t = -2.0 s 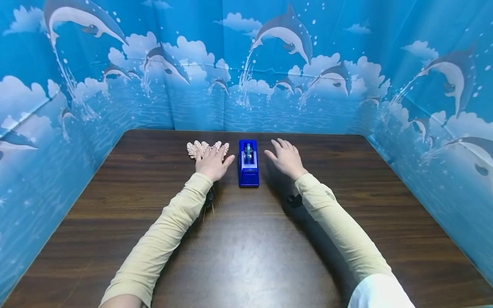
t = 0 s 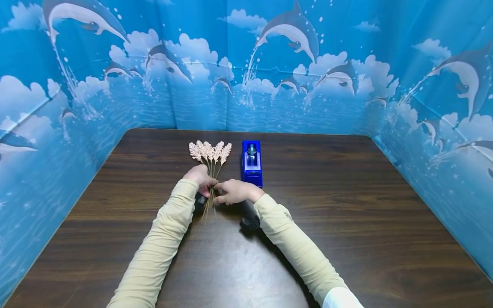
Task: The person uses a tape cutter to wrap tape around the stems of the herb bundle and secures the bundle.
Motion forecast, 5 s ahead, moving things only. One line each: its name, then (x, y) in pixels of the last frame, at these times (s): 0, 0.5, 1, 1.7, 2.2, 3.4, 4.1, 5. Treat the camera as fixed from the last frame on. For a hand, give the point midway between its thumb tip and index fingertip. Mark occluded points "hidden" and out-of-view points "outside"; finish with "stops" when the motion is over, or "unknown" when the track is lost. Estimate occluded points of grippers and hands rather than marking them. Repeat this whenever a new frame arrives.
pale pink herb bundle: (211, 172) (212, 170) (208, 154) (189, 128) (188, 133) (203, 143) (217, 164) (220, 178)
left hand: (207, 185) (207, 184) (209, 171) (211, 149) (216, 139) (239, 150) (241, 165) (239, 183)
right hand: (207, 196) (209, 198) (207, 184) (212, 158) (232, 148) (250, 158) (263, 164) (264, 180)

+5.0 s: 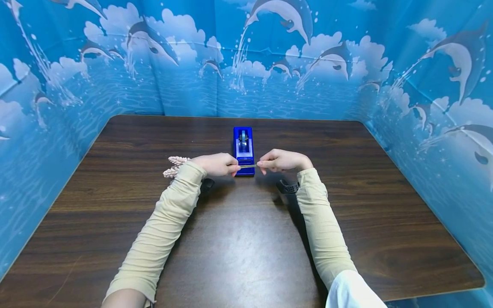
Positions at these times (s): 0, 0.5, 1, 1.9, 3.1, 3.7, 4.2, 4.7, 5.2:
pale pink herb bundle: (211, 167) (213, 166) (216, 168) (217, 167) (222, 158) (210, 158) stops
blue tape dispenser: (243, 151) (243, 151) (243, 151) (244, 147) (246, 138) stops
left hand: (231, 173) (231, 171) (235, 173) (239, 167) (240, 157) (227, 160) (227, 159) stops
right hand: (255, 168) (250, 152) (240, 155) (242, 149) stops

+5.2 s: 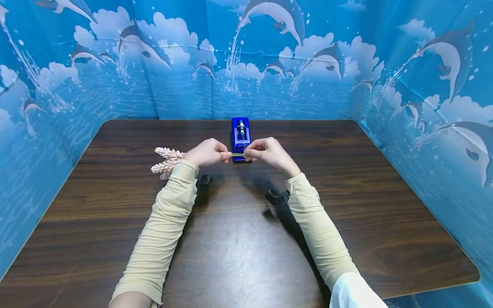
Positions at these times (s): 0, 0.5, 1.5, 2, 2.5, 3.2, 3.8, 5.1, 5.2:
right hand: (238, 153) (238, 157) (244, 164) (246, 162) (247, 163) (250, 163) stops

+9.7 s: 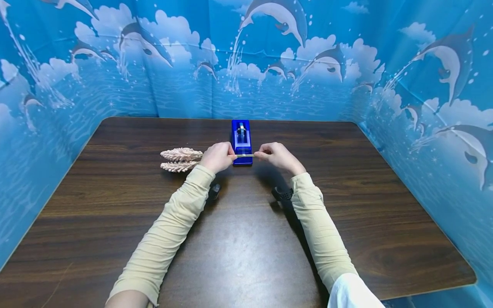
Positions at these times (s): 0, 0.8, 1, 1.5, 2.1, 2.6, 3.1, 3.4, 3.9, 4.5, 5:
left hand: (229, 157) (229, 155) (231, 155) (234, 153) (226, 158) (226, 161) (222, 167) (222, 166) (222, 163) (226, 165) (226, 162)
right hand: (253, 157) (252, 156) (252, 156) (254, 156) (248, 161) (246, 162) (244, 165) (243, 166) (249, 168) stops

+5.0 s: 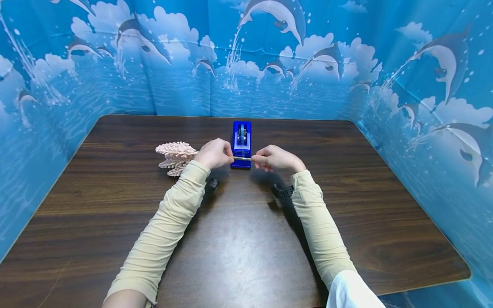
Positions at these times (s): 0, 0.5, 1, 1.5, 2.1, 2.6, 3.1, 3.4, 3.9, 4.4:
pale pink herb bundle: (206, 158) (207, 160) (206, 156) (206, 160) (205, 163) (205, 169) (205, 164) stops
left hand: (225, 160) (224, 159) (224, 159) (227, 160) (225, 165) (224, 170) (225, 168) (226, 166) stops

